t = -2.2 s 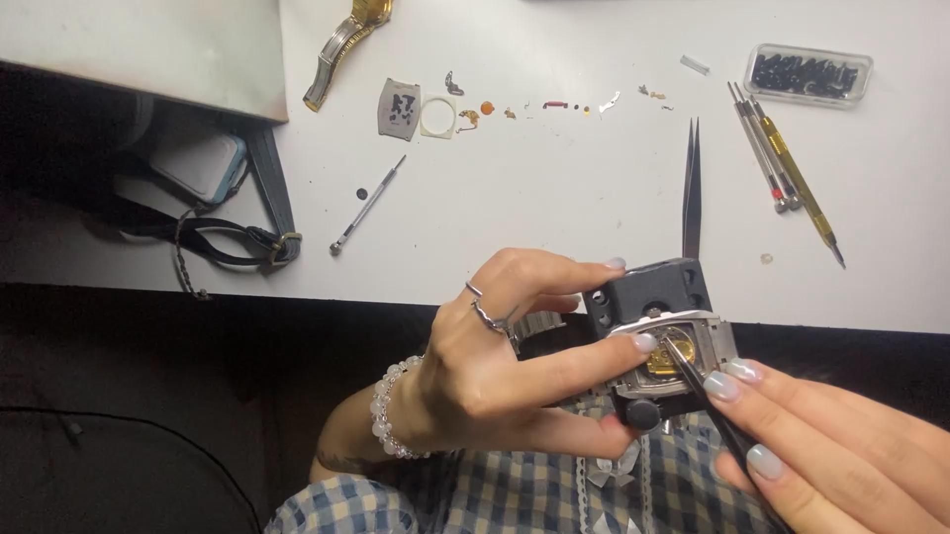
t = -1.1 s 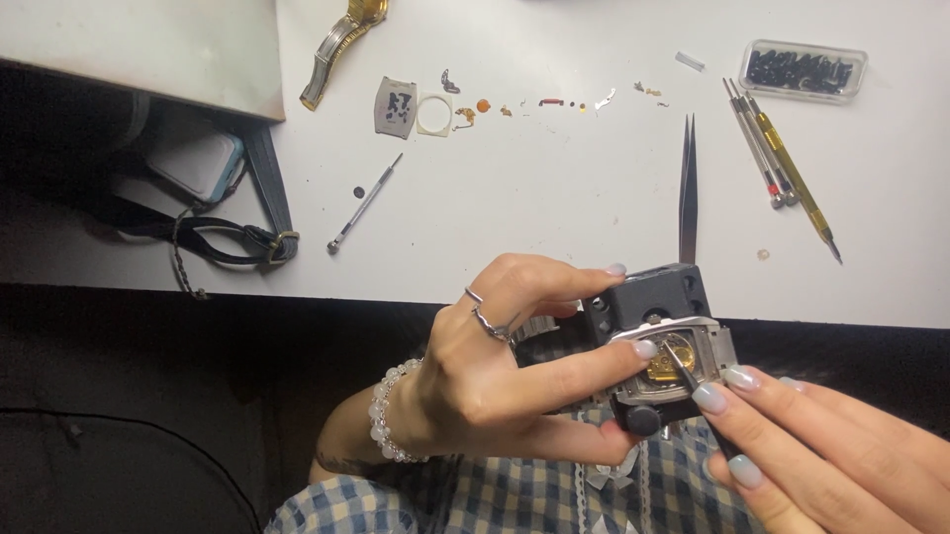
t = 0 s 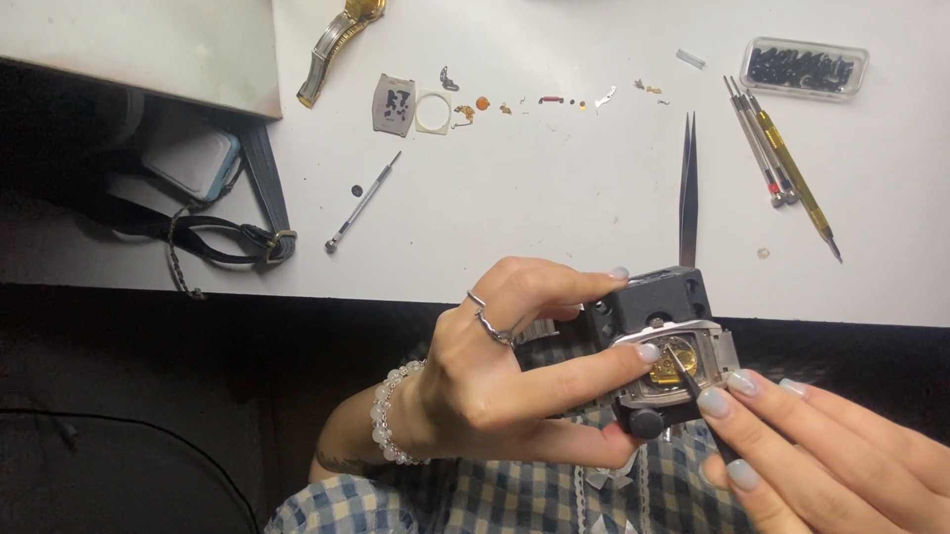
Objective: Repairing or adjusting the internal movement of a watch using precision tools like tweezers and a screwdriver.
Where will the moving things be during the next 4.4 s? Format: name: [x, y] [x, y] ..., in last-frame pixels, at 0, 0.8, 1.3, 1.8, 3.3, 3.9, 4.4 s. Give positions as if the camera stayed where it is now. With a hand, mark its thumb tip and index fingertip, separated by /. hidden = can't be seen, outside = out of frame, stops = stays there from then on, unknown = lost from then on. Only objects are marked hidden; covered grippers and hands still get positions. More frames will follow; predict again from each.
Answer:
black case holder with open silver watch: [661, 350] [667, 355] [658, 340] [659, 334] [689, 87] [596, 39] [639, 121]
black tweezers: [721, 441] [720, 451] [733, 438] [725, 429] outside [860, 35] [862, 113]
left hand: [649, 416]/[642, 353] [650, 447]/[644, 359] [649, 394]/[639, 345] [652, 387]/[643, 336] [660, 179]/[653, 75] [595, 146]/[554, 30] [621, 188]/[618, 116]
right hand: [734, 470]/[724, 430] [712, 475]/[731, 466] [714, 469]/[746, 450] [705, 464]/[737, 441] outside [906, 36]/outside [845, 126]/[859, 95]

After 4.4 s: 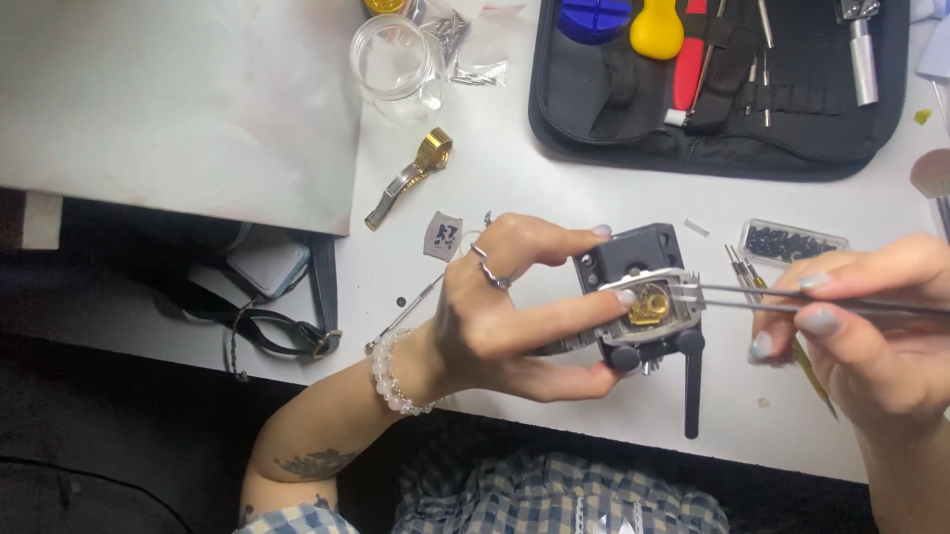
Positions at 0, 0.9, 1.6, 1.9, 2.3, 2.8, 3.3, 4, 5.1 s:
black case holder with open silver watch: [641, 298] [636, 319] stops
black tweezers: [824, 303] [783, 373] [779, 375] [780, 377] [781, 372] [782, 370] [784, 354] [787, 360] [779, 370]
left hand: [626, 342]/[625, 298] [613, 361]/[619, 324] [612, 357]/[619, 324] [612, 361]/[622, 325] [612, 362]/[621, 327] [612, 357]/[618, 320] [617, 359]/[616, 315] [624, 371]/[618, 309] [618, 370]/[618, 316]
right hand: [811, 311]/[821, 289] [798, 399]/[792, 370] [790, 403]/[777, 375] [792, 406]/[782, 383] [789, 400]/[779, 371] [779, 389]/[776, 367] [797, 362]/[778, 344] [832, 391]/[815, 367] [794, 396]/[789, 370]

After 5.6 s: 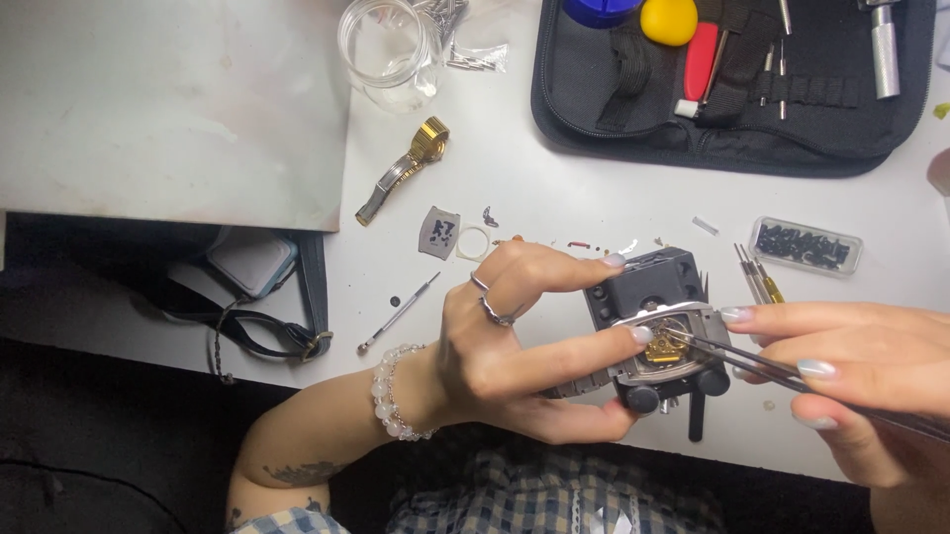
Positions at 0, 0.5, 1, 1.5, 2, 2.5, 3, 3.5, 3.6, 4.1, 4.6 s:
black tweezers: [809, 383] [801, 385] [810, 357] [808, 380] [809, 380] [808, 354] [816, 338] [819, 303] [817, 300] [822, 307] [820, 308]
left hand: [631, 372]/[639, 334] [633, 376]/[638, 331] [632, 363]/[640, 322] [634, 363]/[637, 322] [632, 359]/[635, 324] [635, 360]/[637, 320] [634, 361]/[639, 330] [632, 356]/[643, 330] [635, 351]/[641, 322] [641, 350]/[647, 317] [641, 349]/[648, 315]
right hand: [825, 412]/[817, 378] [803, 408]/[789, 394] [816, 360]/[813, 340] [797, 392]/[795, 369] [794, 397]/[806, 371] [811, 352]/[813, 336] [818, 341]/[815, 319] [798, 285]/[795, 311] [799, 279]/[795, 309] [810, 283]/[823, 313] [799, 285]/[813, 317]

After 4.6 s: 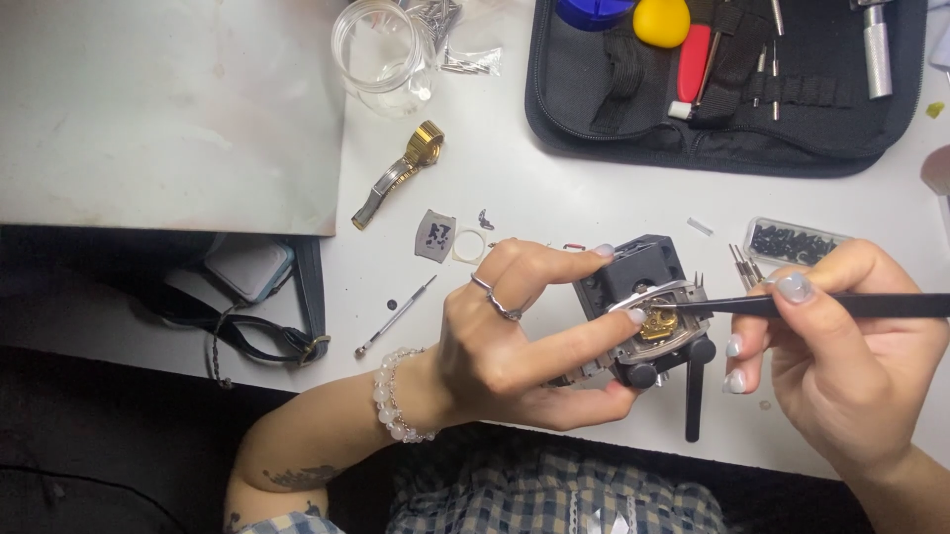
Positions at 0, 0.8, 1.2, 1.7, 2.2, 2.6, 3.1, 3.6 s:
black case holder with open silver watch: [644, 311] [643, 303] [645, 321] [644, 306] [644, 319] [648, 325] [650, 322] [649, 333]
black tweezers: [809, 306] [813, 285] [820, 320] [832, 300] [839, 324] [857, 322] outside outside
left hand: [631, 348]/[636, 314] [621, 344]/[636, 316] [626, 358]/[630, 328] [632, 348]/[634, 314] [634, 364]/[633, 325] [636, 374]/[637, 324] [644, 372]/[645, 318] [621, 371]/[620, 334]
right hand: [788, 282]/[802, 315] [775, 266]/[791, 312] [798, 292]/[792, 302] [778, 272]/[791, 308] [785, 281]/[796, 315] [791, 285]/[791, 312] outside [899, 377]/[888, 343]

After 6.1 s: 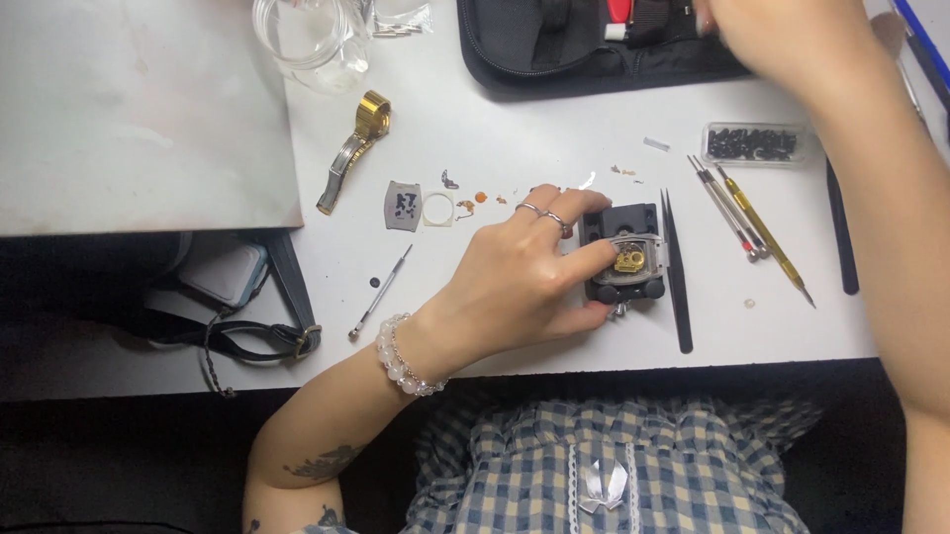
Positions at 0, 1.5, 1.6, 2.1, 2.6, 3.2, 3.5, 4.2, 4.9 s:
thin silver pin tool: hidden [662, 233] [662, 233] [670, 233] [676, 236] [663, 259] [662, 257] [665, 277] [655, 268]
left hand: [606, 296]/[594, 257] [603, 288]/[599, 248] [605, 291]/[598, 249] [608, 291]/[599, 251] [606, 291]/[598, 254] [605, 291]/[602, 251] [608, 286]/[605, 248] [623, 291]/[604, 250] [624, 285]/[605, 252]
right hand: [725, 0]/[712, 37] [663, 234]/[650, 224] [663, 232]/[652, 225] [674, 231]/[657, 226] [666, 235]/[661, 228] [668, 259]/[670, 252] [669, 255]/[667, 250] [667, 279]/[687, 274] [660, 264]/[669, 274]

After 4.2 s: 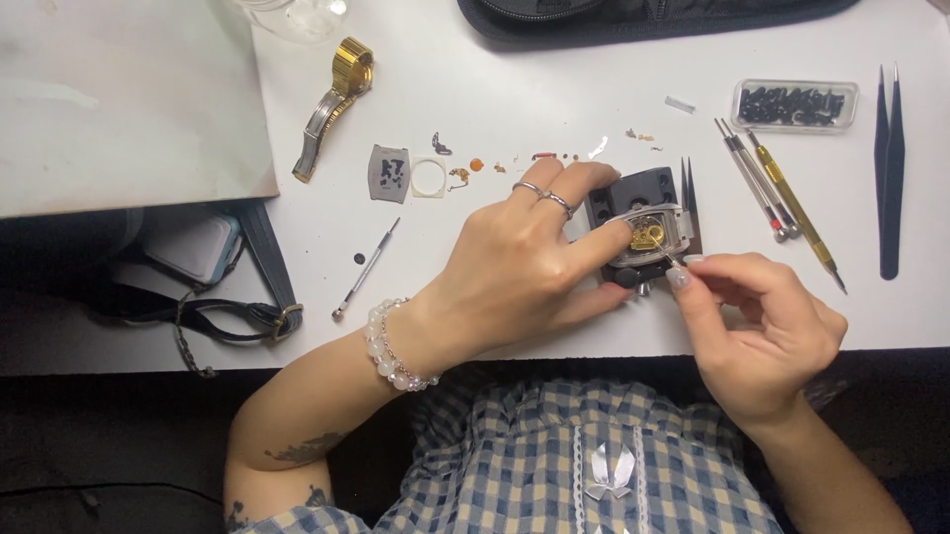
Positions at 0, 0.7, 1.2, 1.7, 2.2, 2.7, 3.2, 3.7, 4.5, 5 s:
thin silver pin tool: [678, 264] [668, 254] [672, 247] [667, 256] [672, 251] [663, 259] [751, 245] outside outside outside
right hand: [681, 266]/[704, 261] [674, 249]/[684, 261] [676, 247]/[703, 249] [668, 259]/[696, 255] [678, 248]/[698, 253] [673, 253]/[682, 254] [743, 252]/[767, 256] outside [802, 22]/outside [810, 20]/[775, 6]

